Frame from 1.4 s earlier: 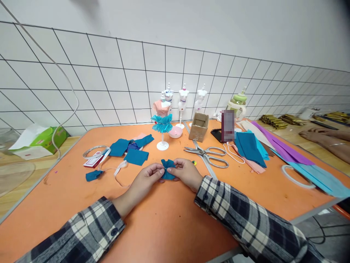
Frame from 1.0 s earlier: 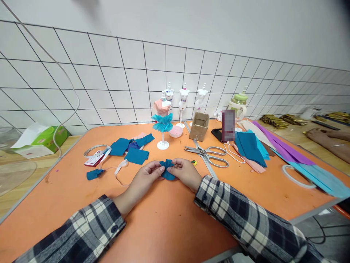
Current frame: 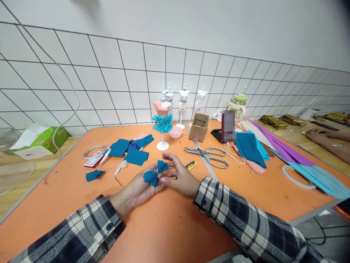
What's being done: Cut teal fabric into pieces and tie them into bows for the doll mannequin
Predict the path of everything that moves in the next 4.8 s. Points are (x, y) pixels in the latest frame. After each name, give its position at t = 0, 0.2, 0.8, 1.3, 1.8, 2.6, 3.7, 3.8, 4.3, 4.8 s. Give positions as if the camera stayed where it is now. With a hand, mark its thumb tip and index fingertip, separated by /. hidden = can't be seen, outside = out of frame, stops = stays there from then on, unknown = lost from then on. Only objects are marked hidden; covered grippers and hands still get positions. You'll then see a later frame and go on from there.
dark teal fabric bow: (156, 173) (162, 173) (164, 166) (157, 169) (157, 167) (161, 169) (158, 167) (158, 164) (159, 167) (160, 171)
yellow thread snips: (191, 166) (191, 166) (191, 166) (180, 174) (179, 164) (174, 164) (167, 167) (167, 165) (167, 168) (171, 172)
left hand: (162, 171)/(163, 164) (162, 169)/(165, 166) (165, 172)/(164, 162) (159, 169)/(155, 165) (155, 167)/(156, 162) (163, 171)/(164, 166) (160, 166)/(160, 162) (160, 166)/(160, 157) (162, 169)/(156, 152) (161, 166)/(156, 154)
right hand: (161, 180)/(163, 157) (164, 174)/(166, 169) (165, 170)/(170, 166) (179, 180)/(177, 166) (178, 168)/(179, 167) (171, 170)/(164, 165) (166, 172)/(166, 167) (166, 172)/(166, 167) (166, 172)/(165, 169) (169, 168)/(164, 171)

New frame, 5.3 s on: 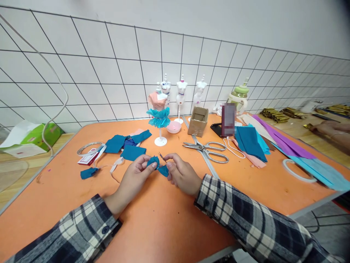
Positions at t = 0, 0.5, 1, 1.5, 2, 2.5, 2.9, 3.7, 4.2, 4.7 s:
dark teal fabric bow: (158, 166) (151, 178) (152, 178) (153, 179) stops
yellow thread snips: (165, 161) (176, 165) (173, 176) (172, 176) (172, 176) stops
left hand: (158, 163)/(154, 162) (158, 171)/(157, 163) (160, 171)/(162, 163) (162, 172)/(165, 161) (163, 174)/(165, 161) stops
right hand: (167, 162)/(163, 160) (178, 157)/(182, 171) (174, 167)/(180, 179) (174, 167)/(180, 178) (173, 168)/(180, 179) (173, 169)/(180, 180) (173, 170)/(180, 180) (171, 171)/(177, 179) stops

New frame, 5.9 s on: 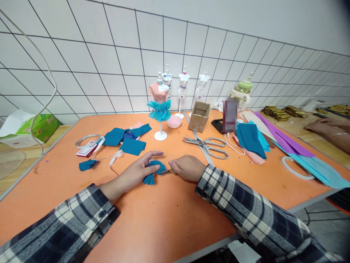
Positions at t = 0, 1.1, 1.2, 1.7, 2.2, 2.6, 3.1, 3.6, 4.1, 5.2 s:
dark teal fabric bow: (154, 172) (155, 174) (155, 172) (147, 160) (151, 163) (152, 164) (152, 164) (149, 162) (159, 159) (166, 159)
yellow thread snips: (168, 172) (167, 174) (166, 174) (164, 154) (162, 159) (162, 159) (162, 156) (172, 155) (181, 145) (181, 145)
left hand: (163, 166)/(163, 155) (164, 169)/(165, 156) (163, 167)/(164, 155) (152, 154)/(150, 145) (155, 158)/(154, 146) (157, 159)/(155, 147) (156, 159)/(155, 147) (152, 155)/(150, 150) (151, 155)/(153, 145) (162, 163)/(163, 167)
right hand: (169, 164)/(175, 173) (168, 166)/(175, 172) (169, 166)/(176, 172) (167, 158)/(170, 164) (163, 162)/(168, 168) (163, 163)/(168, 168) (165, 160)/(170, 165) (173, 161)/(175, 153) (162, 167)/(161, 168) (162, 165)/(164, 162)

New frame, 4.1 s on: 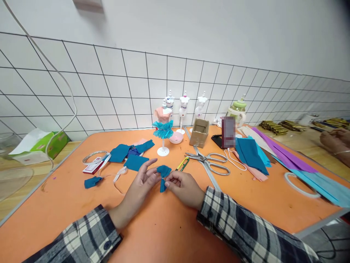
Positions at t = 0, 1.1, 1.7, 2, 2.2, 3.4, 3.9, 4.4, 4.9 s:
dark teal fabric bow: (164, 176) (170, 176) (168, 179) (168, 181) (166, 179) (169, 185) (167, 183) (166, 179) (166, 178)
left hand: (156, 172)/(158, 162) (167, 180)/(167, 185) (169, 185)/(166, 182) (168, 185)/(166, 186) (168, 183)/(165, 183) (170, 190)/(170, 186) (168, 182)/(164, 188) (166, 181)/(165, 185) (166, 179)/(164, 184)
right hand: (166, 184)/(165, 186) (166, 182)/(168, 179) (168, 182)/(168, 184) (168, 184)/(167, 183) (170, 184)/(166, 177) (169, 179)/(165, 178) (167, 182)/(166, 171) (166, 183)/(168, 170) (162, 184)/(166, 180)

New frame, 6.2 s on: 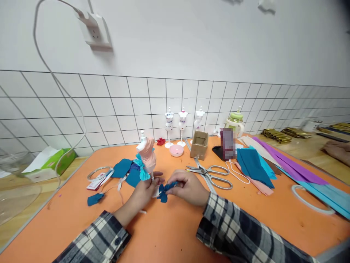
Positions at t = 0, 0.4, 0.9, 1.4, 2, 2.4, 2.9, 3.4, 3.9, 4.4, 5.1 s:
dark teal fabric bow: (165, 191) (151, 174) (149, 216) (153, 189) (153, 190) (153, 199) (152, 175) (156, 173) (158, 172) (161, 169) (160, 168)
doll mannequin with pink top and turquoise skirt: (147, 162) (151, 159) (150, 160) (150, 162) (148, 164) (149, 164) (150, 164) (152, 163) stops
left hand: (161, 177)/(162, 175) (162, 181)/(163, 189) unknown
right hand: (164, 191)/(165, 188) (150, 176)/(151, 176) (152, 215)/(151, 210) (158, 189)/(154, 189) (157, 190)/(153, 190) (150, 197)/(147, 193) (154, 177)/(158, 168) (157, 173)/(165, 168) (159, 175)/(166, 163) (158, 175)/(164, 169) (156, 172)/(172, 169)

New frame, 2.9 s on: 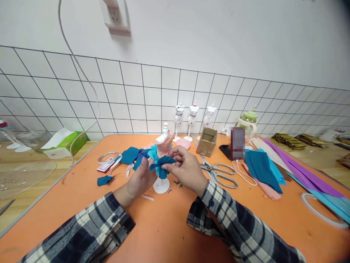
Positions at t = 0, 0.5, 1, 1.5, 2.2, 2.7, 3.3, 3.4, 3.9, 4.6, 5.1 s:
dark teal fabric bow: (161, 164) (165, 163) (167, 162) (170, 160) (169, 158) (167, 161) (164, 154) (165, 155) (164, 154) (163, 153) (166, 145)
left hand: (148, 156)/(167, 158) (164, 174)/(171, 159) (170, 169)/(175, 162) (166, 165)/(168, 156) (170, 166)/(170, 165) (167, 159)/(173, 163) (169, 159)/(169, 158) (169, 159)/(167, 155) (174, 169)/(172, 155) (158, 152)/(162, 150) (161, 157)/(160, 152)
right hand: (163, 167)/(167, 158) (166, 163)/(175, 159) (167, 165)/(176, 155) (167, 165)/(173, 161) (165, 162)/(181, 161) (170, 166)/(169, 165) (172, 157)/(171, 150) (175, 158)/(172, 146) (172, 161)/(174, 162) (173, 156)/(175, 160) (174, 165)/(168, 159)

